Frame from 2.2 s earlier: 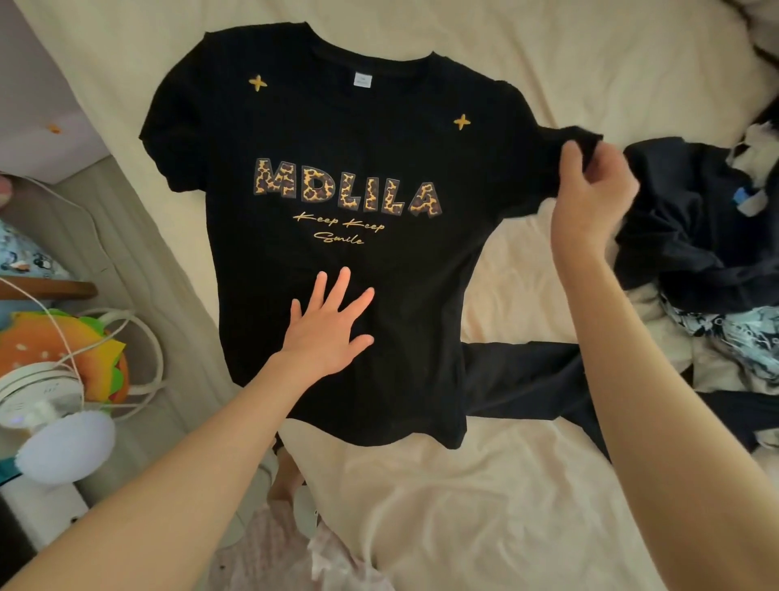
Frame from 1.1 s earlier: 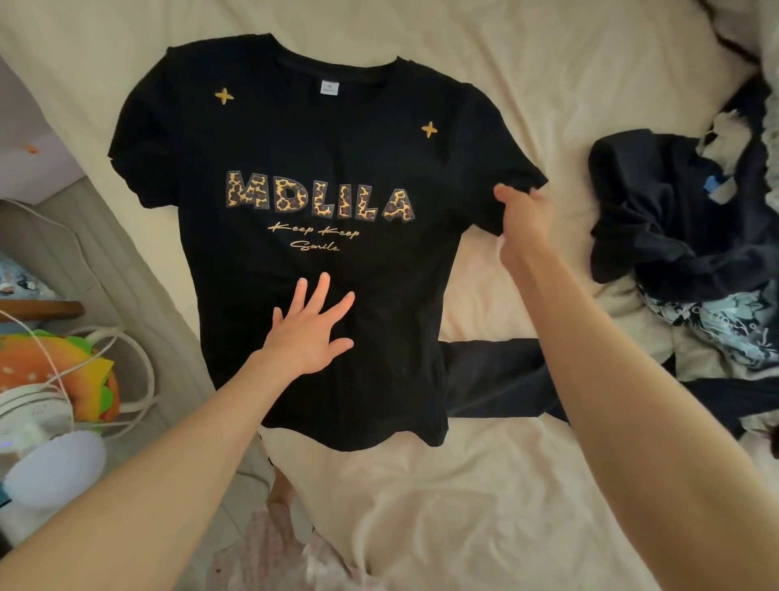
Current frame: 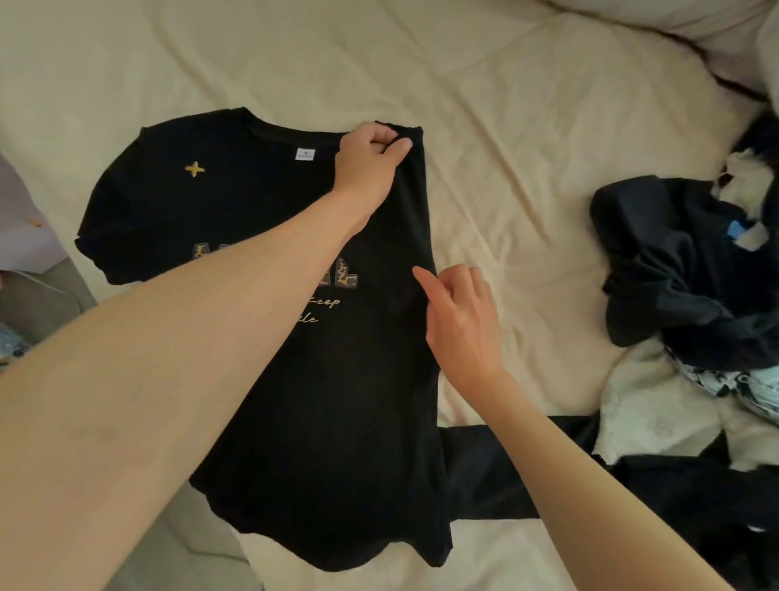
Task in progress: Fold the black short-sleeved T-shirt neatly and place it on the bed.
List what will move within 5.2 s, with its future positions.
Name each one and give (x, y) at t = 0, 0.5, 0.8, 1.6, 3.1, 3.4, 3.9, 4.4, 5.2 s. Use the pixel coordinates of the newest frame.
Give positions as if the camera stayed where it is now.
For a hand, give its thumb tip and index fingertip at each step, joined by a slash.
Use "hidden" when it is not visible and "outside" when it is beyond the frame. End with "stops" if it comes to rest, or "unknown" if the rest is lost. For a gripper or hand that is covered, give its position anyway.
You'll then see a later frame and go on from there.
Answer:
black short-sleeved T-shirt with leopard lettering: (319, 335) (307, 333) (294, 335) (250, 315) (275, 318) (295, 319) (272, 346) (216, 430) (251, 213)
left hand: (402, 140)/(396, 135) (351, 202)/(339, 181) (158, 240)/(149, 202) (62, 142)/(73, 150) (167, 336)/(186, 326) (170, 444)/(186, 430) (96, 545)/(120, 535) outside outside/(46, 83)
right hand: (445, 290)/(424, 266) (379, 312)/(396, 262) (280, 333)/(291, 276) (137, 312)/(146, 265) (207, 322)/(221, 277) (331, 434)/(356, 398) (408, 524)/(433, 506) outside (470, 88)/(455, 108)

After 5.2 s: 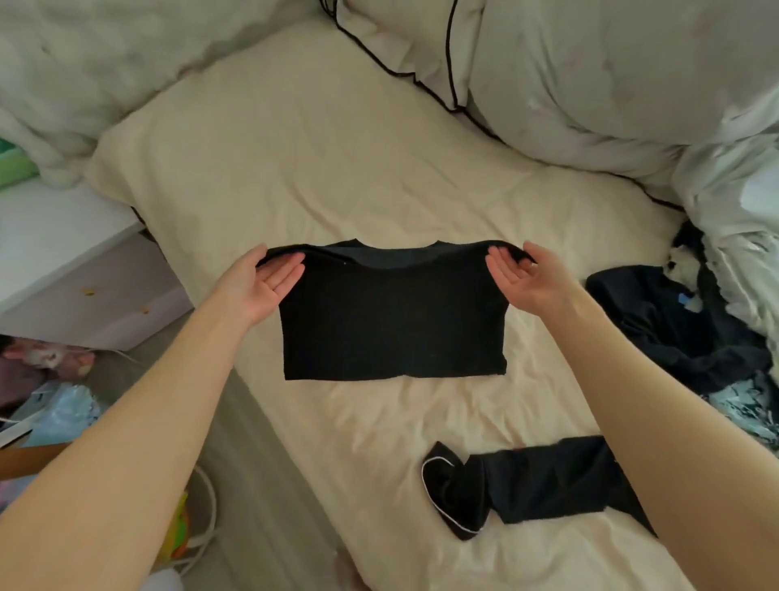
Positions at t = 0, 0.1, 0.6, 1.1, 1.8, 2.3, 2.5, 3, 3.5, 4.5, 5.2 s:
black short-sleeved T-shirt with leopard lettering: (394, 311) (396, 303) (394, 303) (393, 307) (448, 305) (448, 307) (450, 308) (454, 352) (443, 350) (441, 353) outside
left hand: (267, 243)/(282, 247) (275, 228)/(294, 238) (315, 353)/(315, 369) (302, 337)/(301, 339) (406, 387)/(414, 371) (391, 391)/(416, 354) (401, 375)/(411, 360) (414, 344)/(413, 332) (424, 365)/(427, 334) (400, 340)/(398, 328) (560, 545)/(561, 522)
right hand: (516, 242)/(505, 247) (510, 233)/(494, 240) (486, 349)/(479, 371) (509, 355)/(522, 355) (499, 346)/(498, 350) (485, 351)/(501, 354) (491, 359)/(492, 364) (521, 368)/(519, 376) (458, 367)/(463, 337) (484, 352)/(485, 352) outside

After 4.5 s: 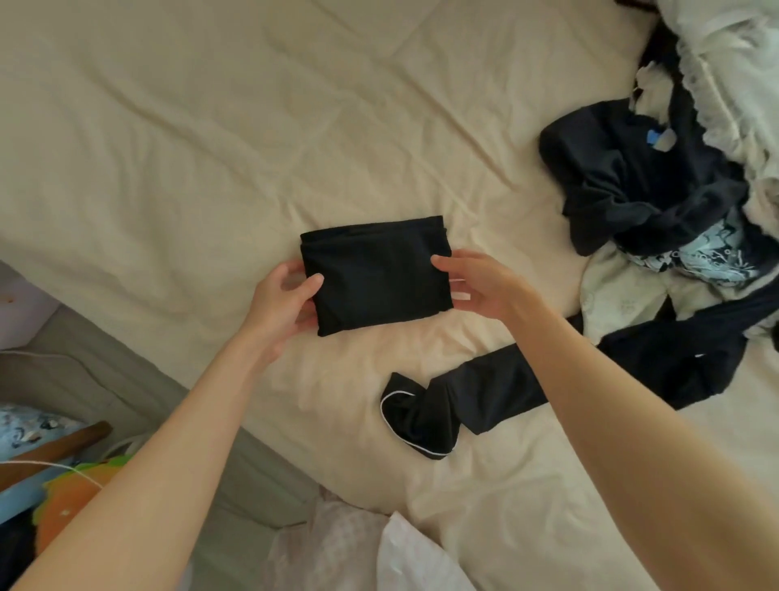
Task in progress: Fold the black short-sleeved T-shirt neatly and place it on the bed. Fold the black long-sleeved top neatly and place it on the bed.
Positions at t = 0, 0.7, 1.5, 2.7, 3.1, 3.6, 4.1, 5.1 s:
black short-sleeved T-shirt with leopard lettering: (377, 274) (583, 506) outside outside outside outside outside hidden
left hand: (319, 274)/(314, 258) (540, 487)/(538, 459) outside outside outside outside outside (704, 339)/(745, 288)
right hand: (428, 262)/(431, 260) (676, 531)/(660, 517) outside outside outside outside outside outside

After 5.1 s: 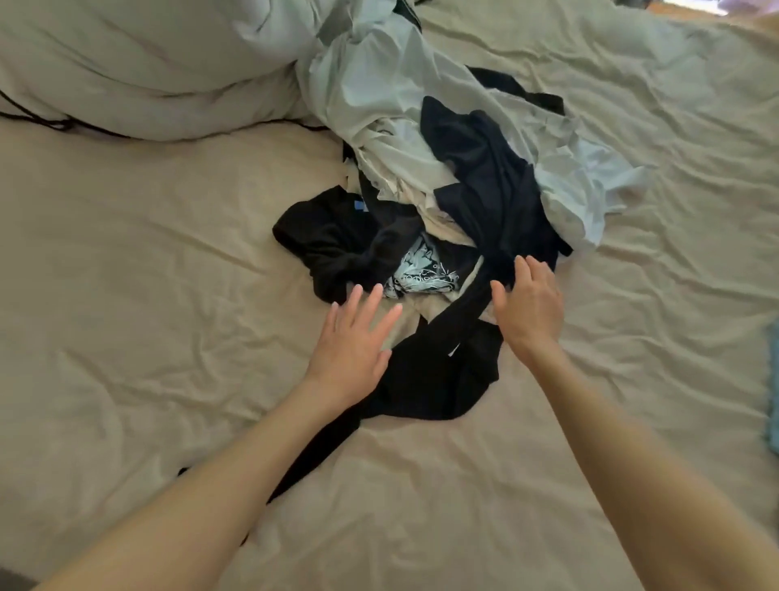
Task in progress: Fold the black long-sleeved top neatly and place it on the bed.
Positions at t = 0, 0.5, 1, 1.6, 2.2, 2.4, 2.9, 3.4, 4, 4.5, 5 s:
black long-sleeved top: (497, 195) (503, 223) (485, 259) (345, 323) outside hidden hidden hidden hidden hidden hidden
left hand: (388, 341)/(396, 293) (413, 311)/(421, 281) (449, 305)/(451, 313) (51, 365)/(103, 340) unknown
right hand: (497, 279)/(526, 253) (482, 285)/(481, 279) (459, 363)/(455, 360) (357, 387)/(348, 374) unknown

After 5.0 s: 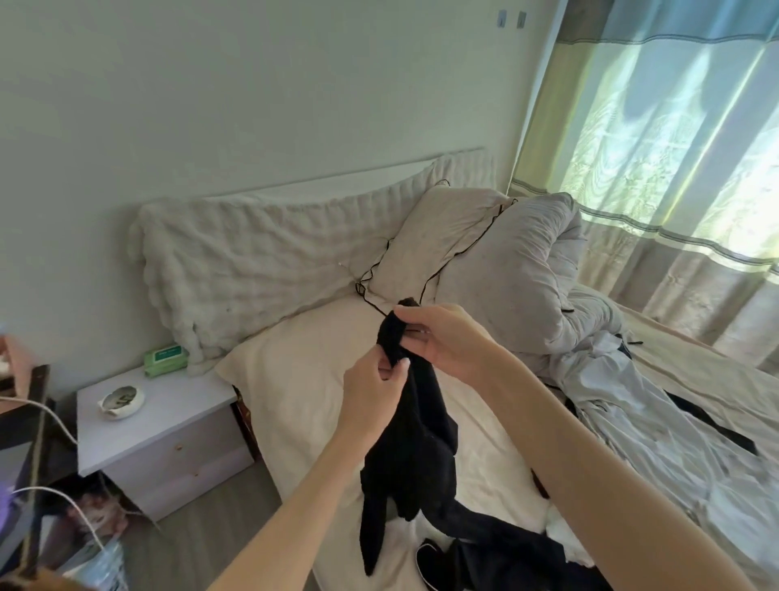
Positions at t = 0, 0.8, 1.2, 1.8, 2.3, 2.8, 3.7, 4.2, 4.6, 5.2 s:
black long-sleeved top: (411, 445) (394, 342) (402, 322) (462, 533) outside outside (429, 509) (427, 518) (422, 499) (398, 488)
left hand: (406, 355)/(404, 359) (270, 249)/(283, 242) (292, 212)/(307, 214) (282, 390)/(304, 380) outside (292, 475)/(286, 471) (358, 451)/(353, 432) (337, 433)/(332, 434) (327, 437)/(318, 432) (319, 476)/(319, 480)
right hand: (394, 314)/(390, 315) (523, 190)/(531, 189) (549, 190)/(550, 188) (605, 379)/(598, 385) outside (778, 445)/(769, 437) (442, 437)/(445, 424) (404, 480)/(410, 455) (394, 470)/(403, 457) (370, 394)/(368, 398)

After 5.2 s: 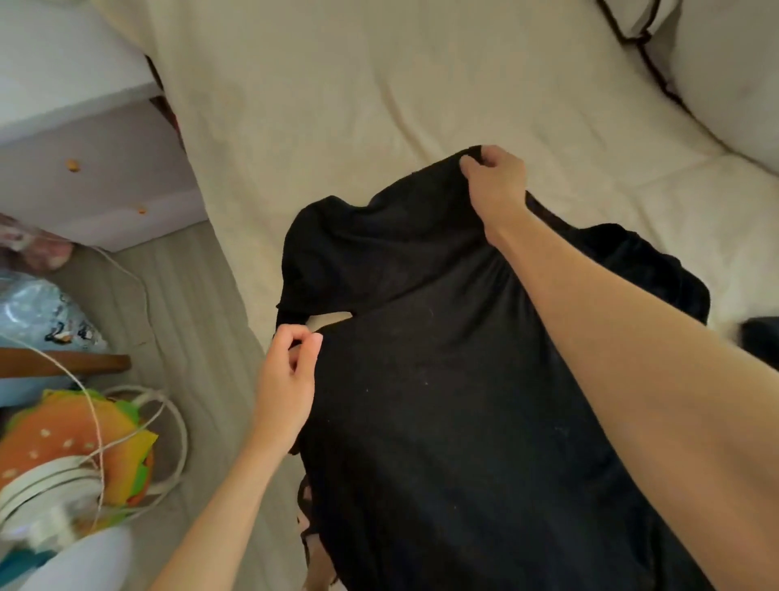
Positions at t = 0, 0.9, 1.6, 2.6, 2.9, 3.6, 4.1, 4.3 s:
black long-sleeved top: (487, 408) (474, 414) (507, 450) (519, 436) (553, 467) (541, 482) (518, 458) (513, 453)
left hand: (316, 333)/(317, 336) outside outside/(563, 564) (642, 569)/(657, 553) outside outside/(442, 567) (443, 486)/(425, 435) (586, 439)/(600, 386)
right hand: (464, 162)/(457, 173) outside/(524, 555) outside outside outside (663, 558)/(613, 545) (665, 410)/(630, 402) (682, 384)/(641, 367)

